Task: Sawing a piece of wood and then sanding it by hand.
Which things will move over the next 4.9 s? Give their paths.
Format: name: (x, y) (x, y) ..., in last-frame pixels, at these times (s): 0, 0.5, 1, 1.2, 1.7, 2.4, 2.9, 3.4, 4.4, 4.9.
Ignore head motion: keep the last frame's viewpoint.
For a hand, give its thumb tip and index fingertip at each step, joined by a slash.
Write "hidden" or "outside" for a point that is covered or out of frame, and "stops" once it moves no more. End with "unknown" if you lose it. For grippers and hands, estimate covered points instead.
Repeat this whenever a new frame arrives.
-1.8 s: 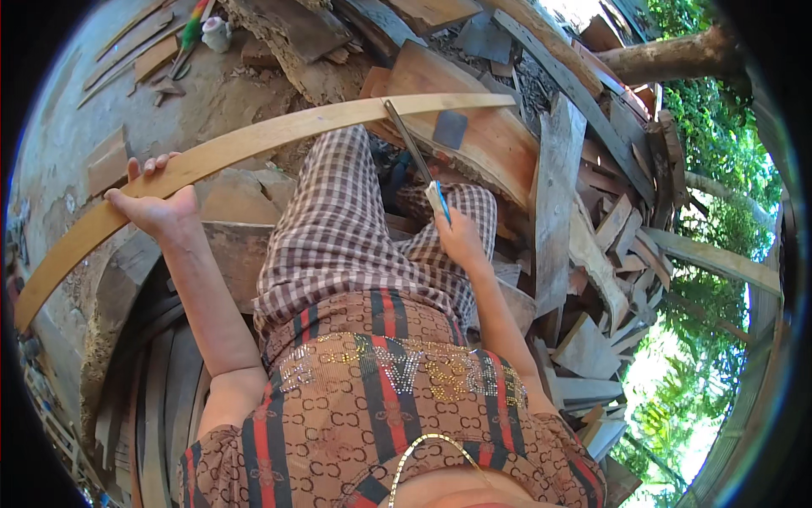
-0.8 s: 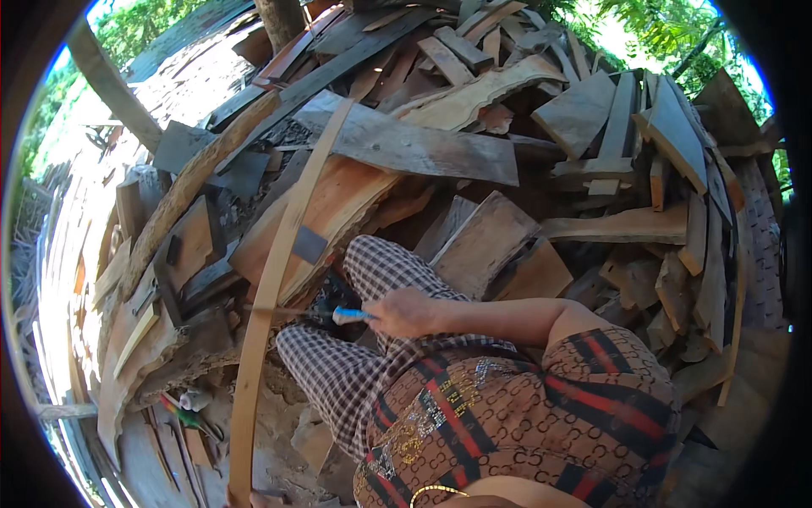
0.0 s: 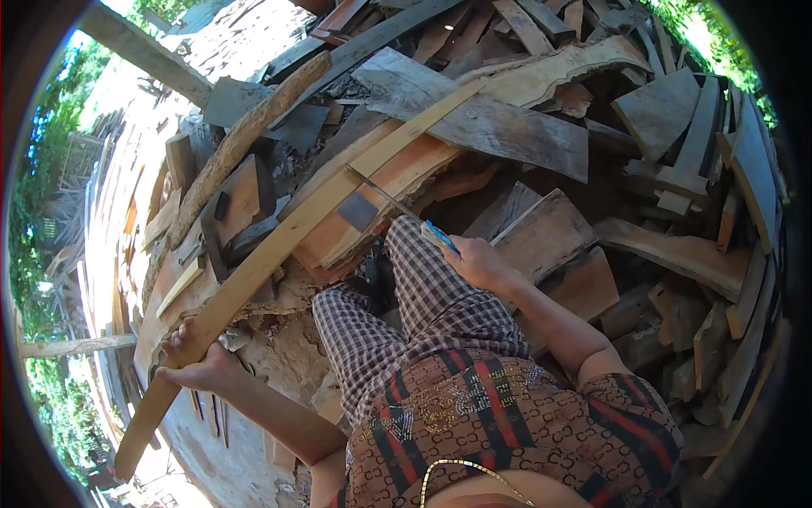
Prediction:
long tapered wooden strip: (282, 241) (284, 226) (271, 255) (266, 279) (263, 308) (256, 310) (288, 280) (295, 288) (340, 323) (342, 310)
small saw with blue and white handle: (409, 213) (428, 173) (354, 193) (368, 228) (371, 252) (337, 220) (397, 245) (352, 266) (328, 269) (335, 271)
left hand: (160, 373)/(170, 343) (160, 347)/(167, 314) (175, 352)/(184, 319) (181, 368)/(188, 338) (197, 381)/(202, 354) (197, 373)/(202, 348) (197, 384)/(200, 358) (205, 392)/(208, 367) (295, 378)/(304, 365) (297, 370)/(302, 359)
right hand: (437, 243)/(443, 245) (460, 228)/(466, 235) (414, 221)/(421, 221) (432, 241)/(433, 242) (437, 257)/(448, 262) (408, 229)/(416, 232) (470, 267)/(478, 272) (426, 277)/(435, 275) (413, 265)/(419, 268) (414, 275)/(409, 272)

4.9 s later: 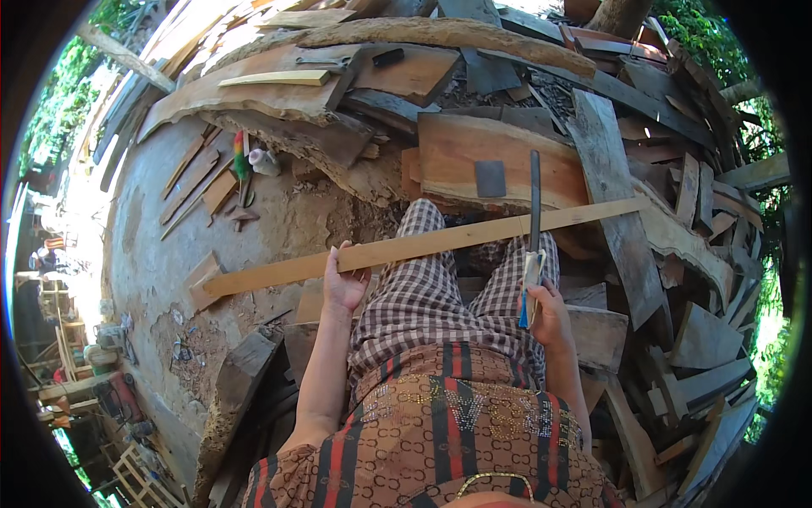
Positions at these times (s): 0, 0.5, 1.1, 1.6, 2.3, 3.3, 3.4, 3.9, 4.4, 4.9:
long tapered wooden strip: (425, 243) (438, 248) (449, 252) (464, 253) (470, 255) (463, 205) (459, 203) (412, 222) (419, 220) (408, 213)
small saw with blue and white handle: (534, 239) (495, 171) (426, 86) (439, 89) stops
dark grey sandpaper sheet: (490, 179) (490, 179) (490, 179) (490, 179) (489, 185) (590, 283) (592, 279) (494, 204) (545, 202) (564, 207)
left hand: (332, 252)/(345, 246) (385, 248)/(396, 243) (390, 256)/(400, 253) (383, 255)/(394, 257) (387, 254)/(395, 258) (298, 204)/(321, 192) (278, 206)/(302, 192) (203, 253)/(222, 243) (204, 250)/(227, 238) (162, 247)/(188, 221)
right hand: (533, 285)/(528, 278) (507, 213)/(502, 211) (426, 121)/(428, 122) (486, 177)/(485, 178) (484, 193)/(510, 187) (603, 292)/(598, 278) (602, 287)/(600, 274) (498, 236)/(487, 222) (524, 219)/(523, 205) (533, 204)/(530, 189)

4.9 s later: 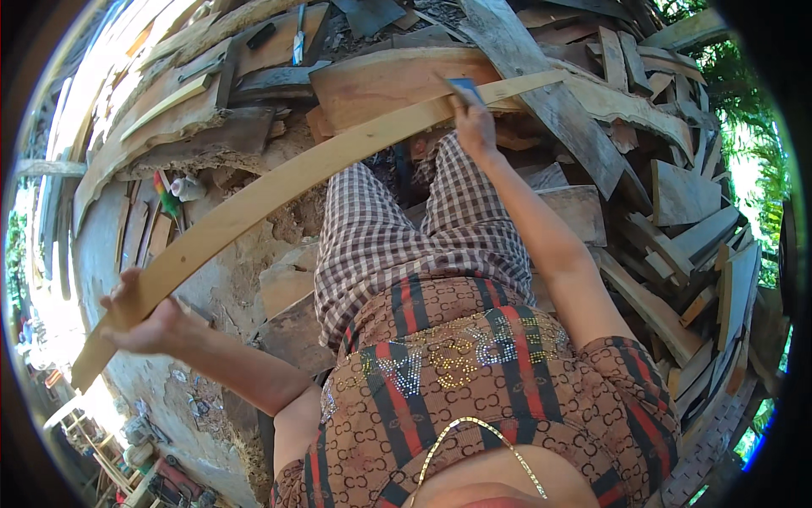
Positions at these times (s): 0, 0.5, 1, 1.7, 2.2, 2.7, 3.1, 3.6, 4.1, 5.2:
long tapered wooden strip: (304, 171) (288, 137) (267, 150) (261, 171) (323, 145) (290, 162) (307, 145) (248, 186) (256, 185) (312, 169)
dark grey sandpaper sheet: (464, 93) (463, 88) (368, 97) (265, 158) (466, 94) (330, 113) (366, 87) (316, 138) (340, 136) (543, 81)
left hand: (102, 323)/(110, 285) (118, 252)/(132, 209) (129, 245)/(142, 200) (111, 305)/(114, 246) (112, 310)/(119, 245) (108, 322)/(126, 275) (96, 328)/(113, 286) (96, 334)/(115, 292) (97, 334)/(115, 291) (85, 385)/(87, 377)
right hand: (433, 106)/(421, 92) (436, 102)/(429, 86) (389, 120)/(381, 102) (328, 167)/(305, 149) (474, 111)/(468, 105) (374, 127)/(361, 106) (371, 126)/(359, 105) (338, 147)/(319, 132) (365, 137)/(349, 122) (498, 87)/(494, 80)

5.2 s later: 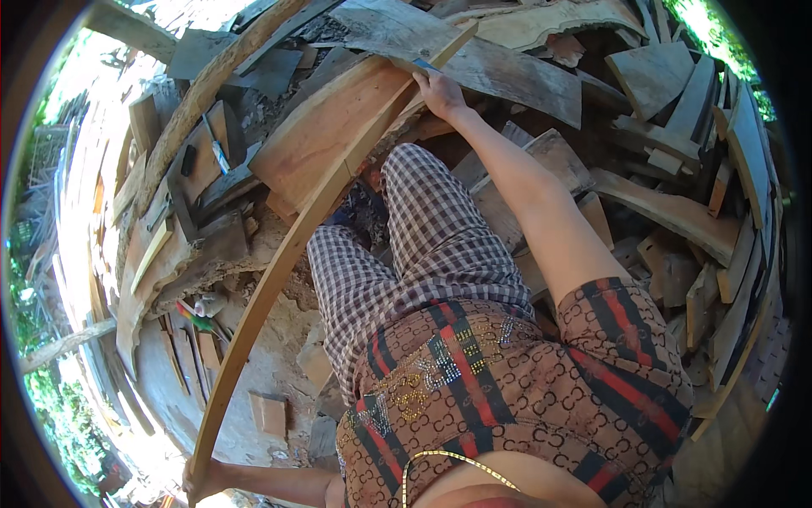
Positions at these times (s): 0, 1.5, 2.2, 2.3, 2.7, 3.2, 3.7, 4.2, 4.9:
long tapered wooden strip: (294, 244) (265, 222) (267, 251) (234, 299) (277, 232) (259, 273) (264, 252) (274, 319) (276, 231)
dark grey sandpaper sheet: (419, 70) (409, 49) (354, 113) (254, 255) (226, 298) (211, 376) (263, 218) (270, 280) (305, 177)
left hand: (187, 495)/(186, 488) (161, 463)/(168, 461) (175, 459)/(183, 448) (176, 453)/(179, 436) (185, 452)/(187, 430) (193, 447)/(192, 422) (177, 466)/(181, 450) (210, 497)/(213, 495) (189, 419)/(184, 391)
right hand: (398, 92)/(392, 87) (415, 59)/(420, 66) (346, 143)/(343, 132) (293, 233)/(276, 222) (270, 271)/(235, 271) (242, 358)/(213, 358) (287, 232)/(266, 225) (303, 254)/(275, 258) (335, 184)/(316, 182)

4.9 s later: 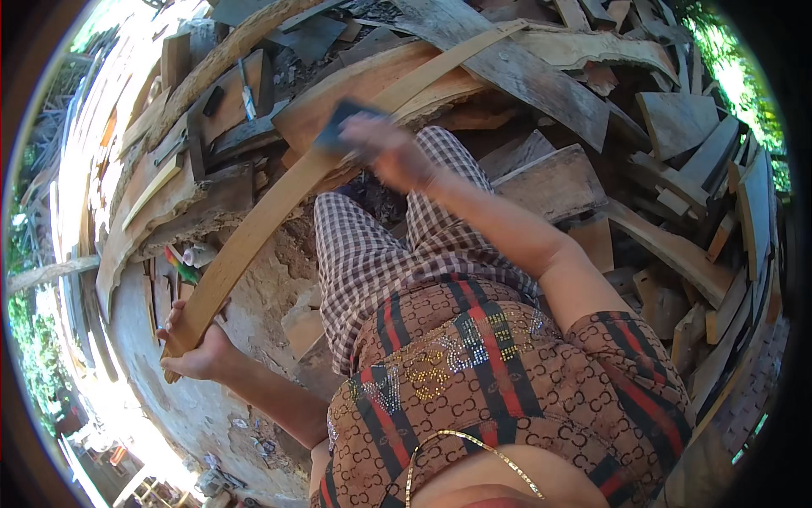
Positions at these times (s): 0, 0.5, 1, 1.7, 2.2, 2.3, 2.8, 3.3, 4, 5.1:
long tapered wooden strip: (299, 179) (315, 181) (297, 202) (297, 197) (299, 193) (300, 188) (295, 235) (291, 249) (305, 203) (305, 224)
dark grey sandpaper sheet: (348, 128) (397, 93) (375, 114) (236, 303) (455, 94) (380, 111) (318, 194) (335, 200) (462, 68) (348, 151)
left hand: (164, 364)/(164, 331) (181, 362)/(180, 329) (187, 359)/(183, 322) (183, 343)/(185, 311) (176, 342)/(183, 314) (169, 353)/(176, 328) (188, 420)/(192, 395) (190, 415)/(199, 394) (160, 446)/(145, 407) (165, 441)/(170, 437)
right hand: (375, 143)/(358, 135) (399, 123)/(386, 110) (344, 156)/(330, 145) (274, 296)/(241, 294) (457, 114)/(460, 103) (386, 144)/(376, 124) (351, 204)/(330, 199) (364, 195)/(339, 192) (438, 93)/(425, 77) (381, 149)/(360, 138)

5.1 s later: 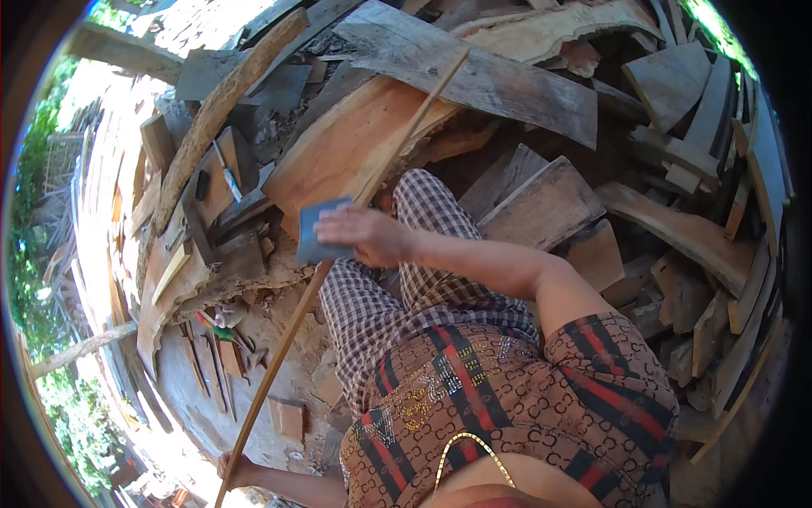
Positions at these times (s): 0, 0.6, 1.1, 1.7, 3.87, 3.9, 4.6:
long tapered wooden strip: (320, 273) (318, 261) (311, 277) (279, 317) (249, 385) (249, 384) (354, 239)
dark grey sandpaper sheet: (324, 230) (388, 144) (350, 181) (297, 315) (414, 147) (405, 158) (476, 176)
left hand: (220, 480)/(224, 476) (214, 484)/(200, 456) (221, 468)/(200, 437) (229, 428)/(211, 396) (219, 483)/(202, 462) (217, 481)/(199, 459) (281, 354)/(290, 332)
right hand: (354, 219)/(331, 216) (391, 172)/(379, 162) (363, 204)/(357, 194) (323, 296)/(300, 300) (417, 151)/(415, 137) (407, 168)/(402, 151) (477, 186)/(480, 180)

